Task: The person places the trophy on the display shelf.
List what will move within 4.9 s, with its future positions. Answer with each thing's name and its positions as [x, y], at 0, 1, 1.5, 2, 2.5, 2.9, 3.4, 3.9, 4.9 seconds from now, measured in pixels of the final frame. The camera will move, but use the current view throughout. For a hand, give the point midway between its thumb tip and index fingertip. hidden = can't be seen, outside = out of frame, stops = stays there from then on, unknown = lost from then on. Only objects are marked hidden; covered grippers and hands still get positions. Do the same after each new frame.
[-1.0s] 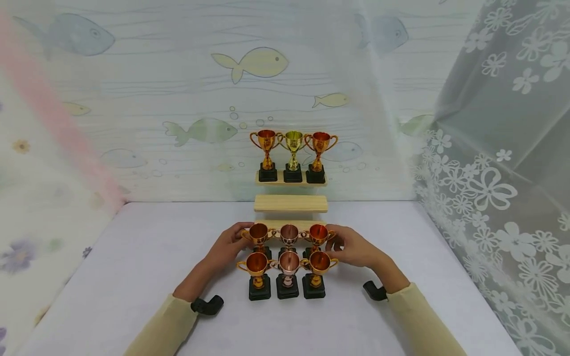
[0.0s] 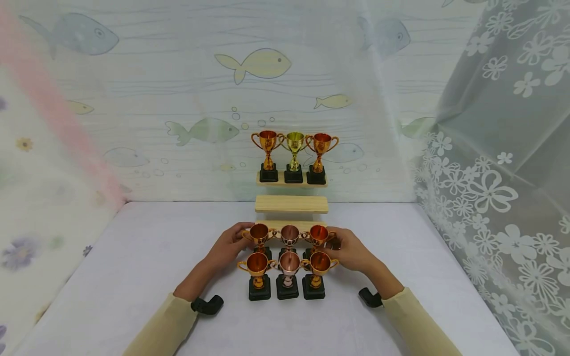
orange-gold trophy with black base: [316, 242] [318, 242] [319, 241] [322, 236] [324, 232] [325, 229] [327, 220] [319, 207] [289, 186]
right hand: [314, 245] [314, 245] [316, 246] [320, 241] [322, 238] [324, 232] [324, 220] [317, 208] [285, 188]

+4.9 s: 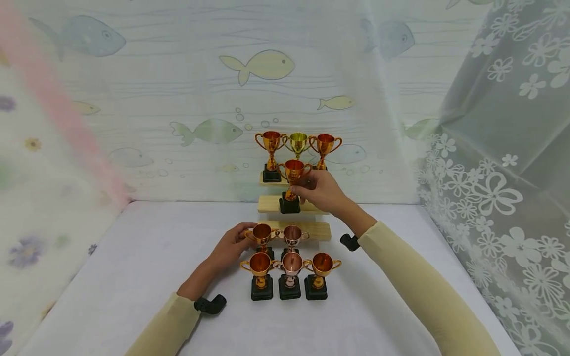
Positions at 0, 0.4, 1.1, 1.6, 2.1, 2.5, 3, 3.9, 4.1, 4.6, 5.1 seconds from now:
orange-gold trophy with black base: [292, 186] [281, 182] [273, 184] stops
right hand: [288, 188] [277, 184] [270, 184] [269, 185] [278, 189] [290, 192] [306, 201] [322, 238] [322, 249] [321, 273] [316, 277]

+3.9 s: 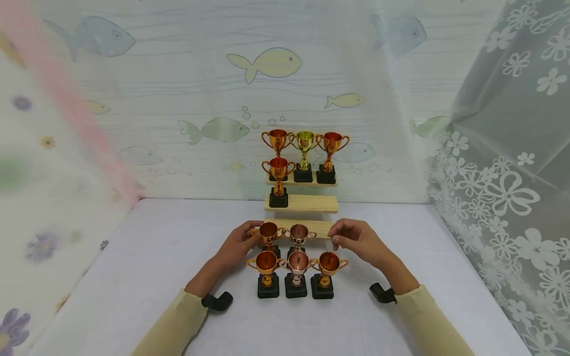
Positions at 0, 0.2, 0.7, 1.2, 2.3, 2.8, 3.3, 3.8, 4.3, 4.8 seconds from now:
gold trophy with black base: [326, 275] [326, 275] [326, 275] [325, 275] [331, 268] [336, 258] [340, 238] [335, 219] [324, 191] [312, 186]
right hand: [329, 238] [329, 248] [327, 273] [323, 277] [326, 267] [331, 257] [336, 238] [331, 218] [321, 193] [308, 188]

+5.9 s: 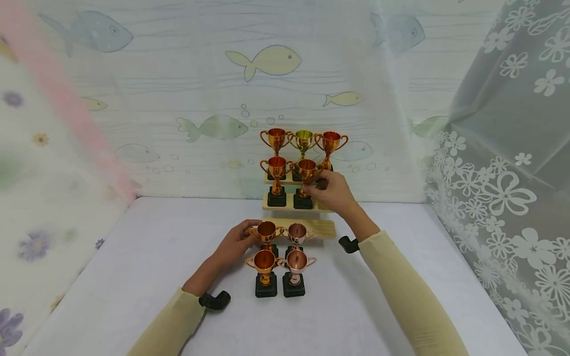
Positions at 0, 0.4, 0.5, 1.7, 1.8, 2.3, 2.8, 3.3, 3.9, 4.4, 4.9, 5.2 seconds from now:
rose-bronze trophy with black base: [296, 240] [296, 240] [296, 240] [296, 240] [296, 240] [296, 240] [296, 241] [297, 240] [300, 240] [304, 235] [311, 228] [315, 222]
right hand: [302, 185] [309, 186] [313, 188] [306, 235] [304, 239] [295, 247] [293, 246] [294, 246] [294, 243] [300, 240] [307, 229] [312, 222]

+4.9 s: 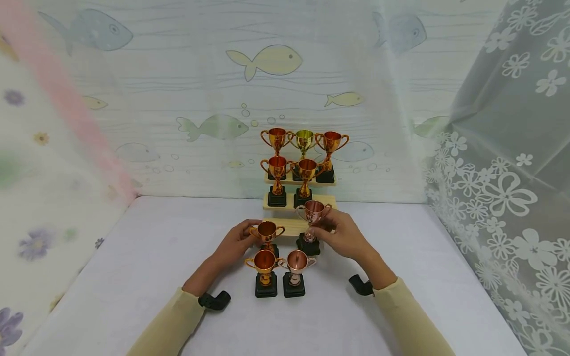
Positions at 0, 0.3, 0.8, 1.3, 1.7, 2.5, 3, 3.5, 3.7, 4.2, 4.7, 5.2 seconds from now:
rose-bronze trophy with black base: [311, 227] [315, 221] [327, 206] [331, 194] [332, 189] [330, 188] stops
right hand: [308, 229] [312, 222] [324, 207] [329, 194] [329, 190] [326, 190] [327, 189] [329, 189] [334, 192] [312, 209] [298, 241] [296, 265]

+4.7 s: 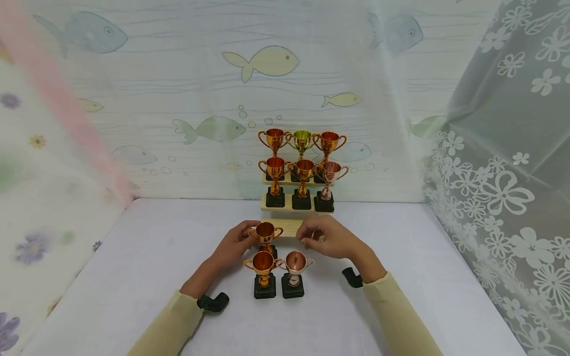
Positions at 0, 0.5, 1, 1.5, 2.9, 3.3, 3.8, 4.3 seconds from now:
rose-bronze trophy with black base: [294, 274] [294, 274] [294, 273] [294, 274] [299, 244] [302, 221] [290, 211] [282, 210]
right hand: [297, 242] [295, 267] [290, 274] [290, 274] [297, 243] [300, 220] [289, 213] [280, 213]

